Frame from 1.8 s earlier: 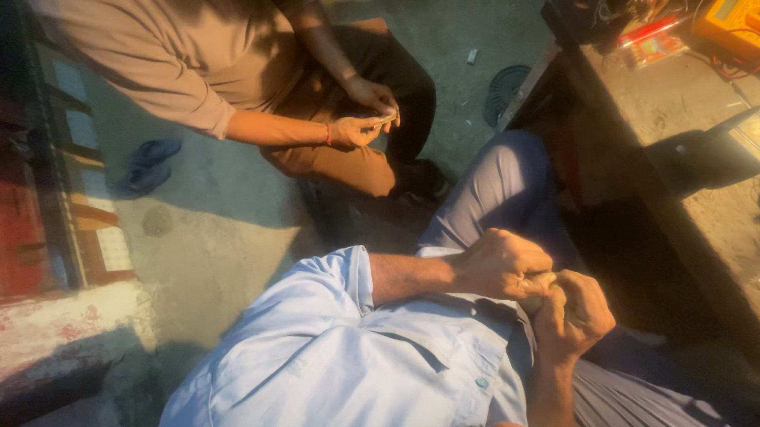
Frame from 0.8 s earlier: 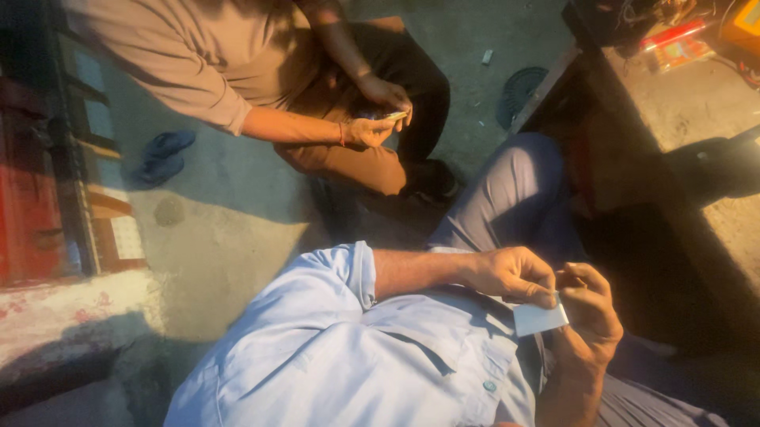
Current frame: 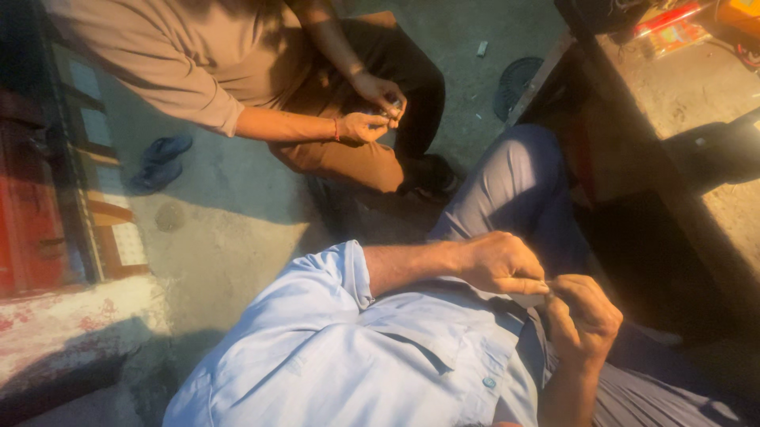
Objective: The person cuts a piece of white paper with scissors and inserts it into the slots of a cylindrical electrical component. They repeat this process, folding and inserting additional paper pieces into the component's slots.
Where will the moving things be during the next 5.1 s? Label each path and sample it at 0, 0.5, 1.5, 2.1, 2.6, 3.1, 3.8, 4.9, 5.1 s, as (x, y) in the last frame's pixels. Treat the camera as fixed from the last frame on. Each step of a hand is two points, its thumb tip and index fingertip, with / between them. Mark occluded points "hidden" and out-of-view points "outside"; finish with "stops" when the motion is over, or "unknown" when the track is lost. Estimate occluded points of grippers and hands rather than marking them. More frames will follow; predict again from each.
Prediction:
white insulation paper piece: (533, 298) (546, 294) (571, 288) (576, 287) outside outside outside outside outside
cylindrical metal motor stator: (742, 144) (742, 144) (742, 144) (742, 144) (742, 144) outside outside outside outside
left hand: (542, 291)/(526, 292) (541, 280)/(526, 277) (558, 275)/(566, 271) (560, 264)/(568, 261) (718, 193)/(735, 155) outside outside outside outside
right hand: (552, 291)/(555, 282) (560, 284)/(561, 282) (573, 304)/(591, 287) (576, 301)/(604, 292) outside outside outside outside outside

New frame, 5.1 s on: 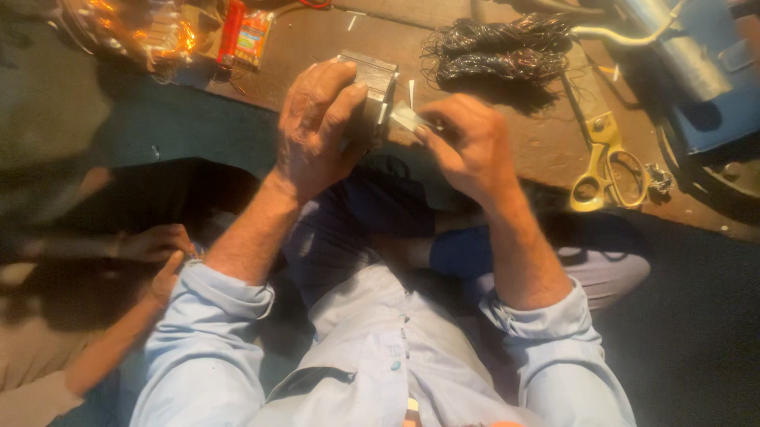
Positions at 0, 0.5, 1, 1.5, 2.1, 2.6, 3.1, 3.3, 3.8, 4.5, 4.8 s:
white insulation paper piece: (407, 117) (394, 102) (395, 89) (392, 77) (393, 83) (398, 85) (394, 89) (390, 95) (385, 109) (372, 100) (369, 102)
cylindrical metal motor stator: (367, 95) (362, 99) (364, 90) (360, 96) (361, 101) (361, 104) (360, 109) (360, 114) (358, 128) stops
left hand: (373, 132)/(362, 84) (369, 156)/(347, 92) (354, 86)/(347, 31) (384, 84)/(375, 34) (383, 84)/(369, 42) (368, 90)/(368, 55) (361, 86)/(362, 63) (357, 91)/(357, 69) (345, 102)/(338, 82) (321, 117)/(317, 105) (324, 116)/(303, 90)
right hand: (421, 128)/(424, 114) (395, 98)/(400, 83) (392, 92)/(397, 81) (399, 107)/(389, 73) (408, 96)/(396, 73) (401, 103)/(407, 77) (398, 103)/(398, 81) (389, 99)/(394, 87) (387, 108)/(390, 98) (391, 120)/(375, 102) (376, 118)/(374, 90)

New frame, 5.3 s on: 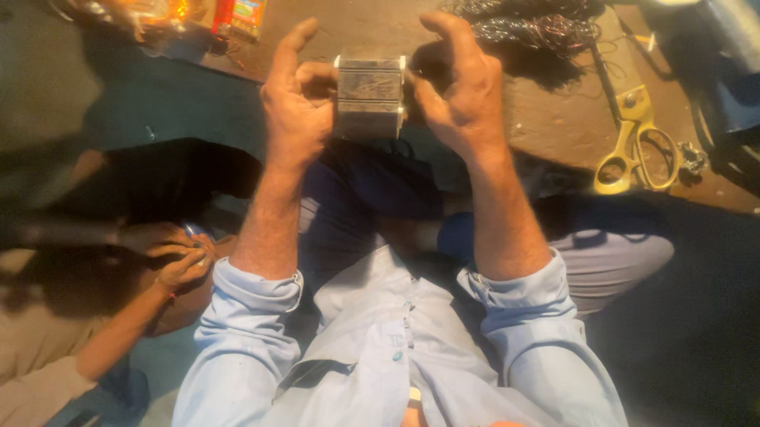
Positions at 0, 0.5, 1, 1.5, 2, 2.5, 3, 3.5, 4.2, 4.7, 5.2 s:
white insulation paper piece: (401, 63) (405, 73) (411, 77) (405, 65) (404, 66) (405, 66) (402, 66) (405, 69) (405, 83) (401, 74) (401, 74)
cylindrical metal motor stator: (369, 97) (373, 107) (380, 110) (374, 91) (373, 94) (373, 94) (370, 94) (372, 93) (372, 112) (368, 102) (368, 102)
left hand: (362, 84)/(315, 19) (377, 98)/(326, 31) (387, 107)/(333, 50) (377, 86)/(333, 36) (364, 70)/(334, 22) (363, 77)/(337, 41) (350, 76)/(347, 42) (369, 72)/(361, 62) (353, 98)/(349, 80) (386, 192)/(322, 106) (308, 92)/(261, 4)
right hand: (415, 75)/(425, 20) (426, 90)/(432, 45) (438, 89)/(450, 67) (415, 91)/(427, 78) (411, 96)/(424, 70) (412, 93)/(428, 64) (410, 91)/(414, 64) (414, 92)/(420, 68) (448, 106)/(452, 95) (497, 88)/(503, 71) (424, 138)/(467, 52)

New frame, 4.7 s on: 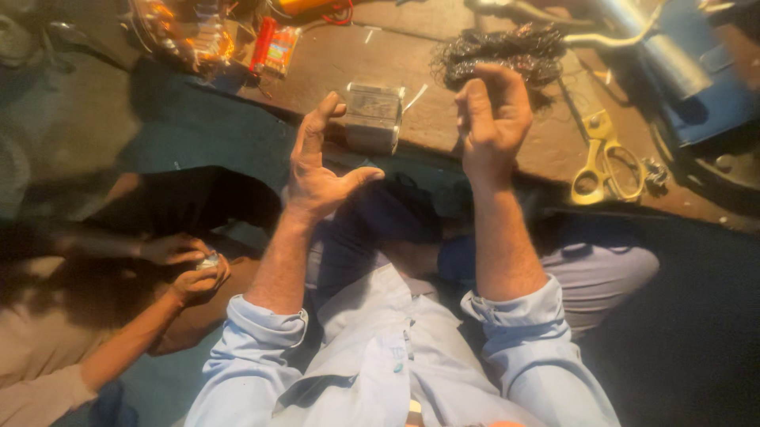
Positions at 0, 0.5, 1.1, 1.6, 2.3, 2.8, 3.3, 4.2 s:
white insulation paper piece: (401, 91) (401, 91) (401, 91) (401, 91) (404, 86) (417, 101) (431, 117) (419, 357)
cylindrical metal motor stator: (373, 116) (373, 116) (373, 116) (373, 116) (376, 108) (374, 115) (383, 149) (381, 276)
left hand: (383, 176)/(329, 94) (320, 93)/(286, 20) (298, 81)/(294, 54) (334, 126)/(317, 90) (372, 109)/(337, 61) (375, 117)/(349, 77) (375, 151)/(363, 127) (409, 409)/(402, 400)
right hand: (473, 83)/(477, 71) (413, 123)/(446, 53) (349, 144)/(370, 43) (400, 119)/(402, 94) (415, 106)/(417, 76) (414, 101)/(413, 86) (459, 153)/(464, 155) (424, 425)/(421, 410)

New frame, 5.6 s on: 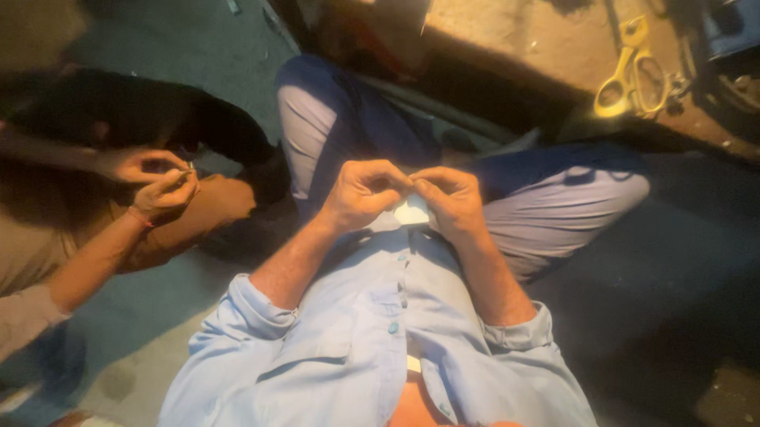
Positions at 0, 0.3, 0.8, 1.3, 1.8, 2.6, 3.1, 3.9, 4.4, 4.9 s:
white insulation paper piece: (411, 209) (405, 213) (406, 212) (404, 211) (404, 210) (404, 201) (389, 196) (392, 165) (401, 177) (399, 171)
left hand: (398, 194)/(407, 187) (386, 199)/(400, 191) (402, 197)/(404, 184) (401, 196)/(403, 184) (399, 193)/(403, 183) (398, 190)/(400, 181) (389, 177)/(389, 175) (393, 161)/(379, 166) (392, 152)/(401, 165) (401, 162)/(401, 161)
right hand: (416, 186)/(410, 179) (411, 193)/(407, 182) (412, 194)/(413, 184) (409, 192)/(409, 183) (408, 189)/(408, 182) (410, 180)/(410, 177) (397, 177)/(400, 172) (400, 162)/(403, 157) (418, 165)/(413, 149) (414, 166)/(407, 153)

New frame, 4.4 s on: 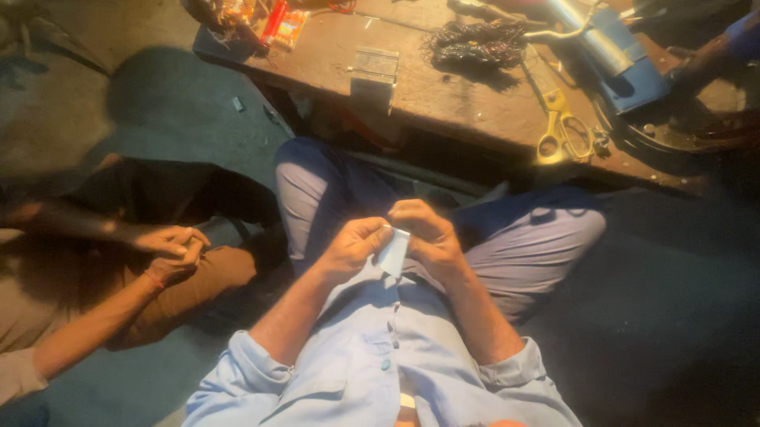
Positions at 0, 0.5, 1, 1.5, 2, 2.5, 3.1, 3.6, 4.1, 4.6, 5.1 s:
white insulation paper piece: (394, 251) (392, 245) (389, 226) (385, 202) (396, 229) (392, 248) (391, 236) (391, 225) (391, 211) (380, 194) (380, 166)
left hand: (384, 229)/(394, 240) (394, 237)/(394, 236) (395, 231)/(386, 231) (365, 218)/(376, 198) (384, 227)/(387, 202) (376, 240)/(386, 231) (387, 225)/(387, 211) (389, 213)/(387, 200) (386, 196)/(388, 193) (386, 187)/(378, 184) (365, 151)/(373, 153)
right hand: (409, 239)/(403, 224) (406, 239)/(399, 229) (401, 227)/(404, 220) (422, 212)/(405, 208) (405, 231)/(401, 219) (399, 233)/(393, 222) (404, 225)/(400, 213) (406, 214)/(401, 201) (400, 198)/(397, 193) (391, 188)/(391, 177) (417, 170)/(408, 155)

